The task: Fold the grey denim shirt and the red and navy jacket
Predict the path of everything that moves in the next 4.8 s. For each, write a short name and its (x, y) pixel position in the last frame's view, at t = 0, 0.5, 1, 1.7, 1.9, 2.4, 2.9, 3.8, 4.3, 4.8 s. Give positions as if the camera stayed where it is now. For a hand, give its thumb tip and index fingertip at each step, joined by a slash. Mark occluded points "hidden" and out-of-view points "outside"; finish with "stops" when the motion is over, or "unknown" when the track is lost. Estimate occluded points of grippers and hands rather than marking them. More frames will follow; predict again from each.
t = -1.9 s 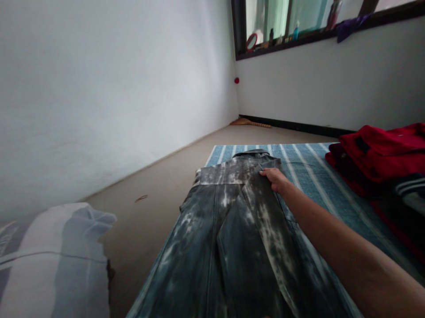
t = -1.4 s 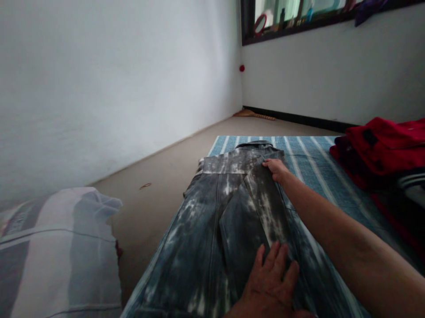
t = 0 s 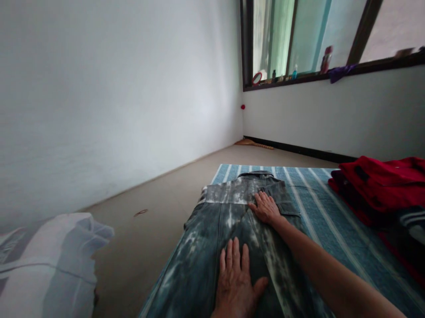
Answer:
left hand: (263, 277)/(245, 246) (270, 280)/(247, 247) (268, 280)/(248, 247) (252, 275)/(246, 245) (254, 274)/(246, 245) unknown
right hand: (249, 203)/(255, 195) (250, 205)/(255, 196) (248, 221)/(252, 206) (258, 282)/(261, 253) stops

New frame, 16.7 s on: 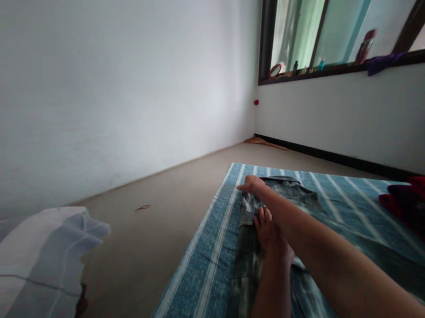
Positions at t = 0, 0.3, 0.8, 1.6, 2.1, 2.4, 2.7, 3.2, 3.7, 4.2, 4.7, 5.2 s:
grey denim shirt: (286, 247) (290, 247) (285, 246) (289, 247) (288, 247) (292, 250) (303, 255) (305, 256) (307, 255) (306, 250) (300, 244) (305, 248)
left hand: (287, 226)/(277, 209) (291, 223)/(280, 210) (262, 213)/(266, 208) (262, 216)/(255, 205) (261, 213)/(254, 205) (261, 212)/(253, 203) (261, 211)/(254, 204) (280, 207)/(274, 196) (285, 207)/(276, 196) (272, 197)/(269, 193) (270, 197)/(262, 189) (272, 200)/(265, 190)
right hand: (239, 175)/(240, 175) (244, 180)/(246, 180) (244, 180)/(246, 180) (259, 190)/(262, 187) (246, 198)/(246, 193) (252, 194)/(250, 188) (321, 210)/(324, 208) (396, 248)/(401, 248) outside outside outside/(421, 271) (423, 264)/(420, 274)

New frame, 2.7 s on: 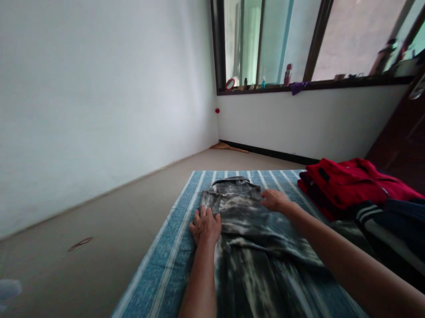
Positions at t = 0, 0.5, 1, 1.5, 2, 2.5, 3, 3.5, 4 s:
left hand: (216, 215)/(211, 210) (232, 207)/(228, 199) (236, 206)/(230, 199) (225, 201)/(224, 197) (225, 201)/(219, 195) (226, 203)/(221, 195) (245, 249)/(243, 232) (244, 247)/(249, 247) (242, 249)/(246, 257)
right hand: (260, 203)/(262, 201) (303, 218)/(306, 218) (318, 216)/(314, 218) (321, 217)/(321, 225) (318, 225)/(316, 229) (315, 224)/(315, 231) (287, 263)/(275, 263) (283, 255)/(273, 258) (291, 253)/(276, 254)

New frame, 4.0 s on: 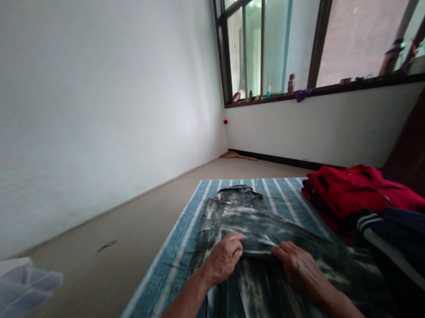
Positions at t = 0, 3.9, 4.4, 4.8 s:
left hand: (240, 253)/(243, 260) (211, 215)/(211, 223) (212, 220)/(210, 225) (214, 213)/(210, 218)

